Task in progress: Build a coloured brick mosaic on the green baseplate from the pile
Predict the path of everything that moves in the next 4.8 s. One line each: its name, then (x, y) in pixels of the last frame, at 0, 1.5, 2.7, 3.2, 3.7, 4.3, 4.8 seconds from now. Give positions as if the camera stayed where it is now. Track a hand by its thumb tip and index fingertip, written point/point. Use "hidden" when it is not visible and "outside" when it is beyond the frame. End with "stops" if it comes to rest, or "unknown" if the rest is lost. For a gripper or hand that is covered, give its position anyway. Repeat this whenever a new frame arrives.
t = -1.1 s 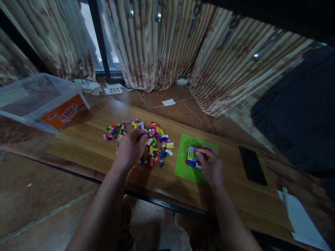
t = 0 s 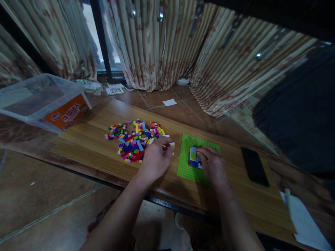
left hand: (171, 147)/(172, 142) (196, 157)/(197, 148) (196, 160)/(196, 151) (193, 160)/(194, 151) (192, 163)/(194, 154) (191, 165)/(193, 157) (191, 166)/(194, 158)

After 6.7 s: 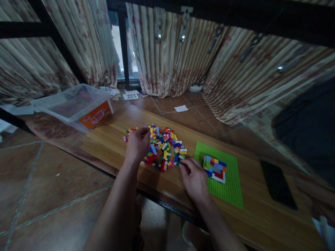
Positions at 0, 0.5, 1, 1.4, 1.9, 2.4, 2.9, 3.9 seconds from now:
long red brick: hidden hidden hidden hidden hidden (181, 137) (214, 167) (217, 162)
left hand: (150, 134)/(151, 130) (163, 138)/(164, 131) (175, 150)/(175, 147) (160, 135)/(162, 133) (162, 133)/(162, 133) (183, 139)/(184, 138) (214, 166)/(207, 159) (205, 168)/(207, 168)
right hand: (182, 164)/(179, 162) (182, 164)/(178, 163) (184, 164)/(180, 164) (186, 164)/(182, 164) (188, 164)/(182, 164) (202, 161)/(198, 159) (211, 168)/(207, 162) (215, 164)/(213, 161)

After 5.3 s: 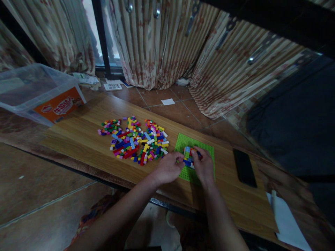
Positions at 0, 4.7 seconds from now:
left hand: (184, 163)/(186, 163) (170, 143)/(173, 143)
right hand: (193, 150)/(192, 148) (148, 166)/(145, 159)

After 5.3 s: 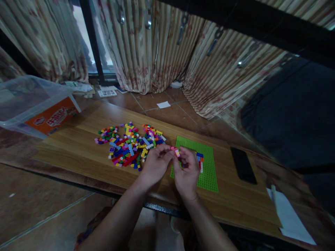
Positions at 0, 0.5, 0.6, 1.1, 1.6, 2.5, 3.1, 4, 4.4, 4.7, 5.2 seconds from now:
long red brick: (175, 152) (174, 157) (173, 157) (171, 154) (167, 153) (163, 153) (160, 153) (204, 159) (197, 160) stops
small pink brick: (177, 153) (176, 155) (176, 155) (175, 157) (172, 157) hidden hidden (170, 158) stops
left hand: (175, 152)/(176, 154) (174, 155)/(175, 159) (173, 156)/(175, 159) (172, 150)/(171, 154) (167, 150)/(168, 155) (149, 149)/(154, 150) (159, 155)/(159, 153) (165, 155)/(167, 156) stops
right hand: (175, 156)/(179, 148) (176, 154)/(174, 155) (176, 153)/(175, 155) (178, 153)/(175, 154) (173, 155)/(174, 158) (170, 163)/(163, 152) (169, 157)/(166, 152) (207, 161)/(205, 160) (200, 162)/(199, 162) stops

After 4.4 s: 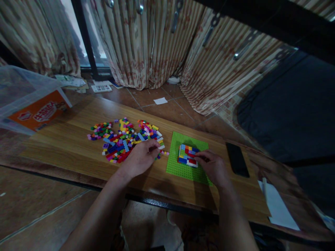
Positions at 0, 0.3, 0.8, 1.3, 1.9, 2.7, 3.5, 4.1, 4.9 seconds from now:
left hand: (160, 150)/(161, 152) (160, 150)/(161, 152) (158, 151)/(161, 153) (157, 149)/(159, 152) (146, 140)/(149, 140) (146, 141)/(149, 143) stops
right hand: (195, 157)/(194, 157) (195, 156)/(196, 157) (195, 156)/(196, 157) (195, 156)/(196, 156) (162, 156)/(159, 155) (159, 156)/(155, 155) (191, 153)/(189, 152) (188, 154)/(186, 151) (187, 149)/(188, 145)

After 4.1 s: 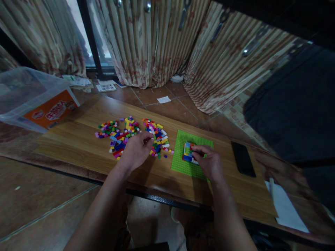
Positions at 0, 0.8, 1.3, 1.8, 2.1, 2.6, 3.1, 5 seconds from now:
small red brick: hidden hidden hidden hidden hidden hidden (163, 150) (192, 149)
left hand: (153, 141)/(155, 140) (152, 141)/(155, 141) (152, 140)/(154, 141) (148, 138)/(150, 139) (142, 136)/(145, 136) (139, 135)/(143, 135) (117, 130)/(120, 128) (128, 131)/(128, 130)
right hand: (193, 153)/(190, 149) (192, 148)/(193, 144) (193, 147)/(194, 144) (171, 155)/(167, 153) (171, 153)/(166, 152) (169, 150)/(165, 146) (163, 151)/(159, 146) (193, 150)/(191, 148)

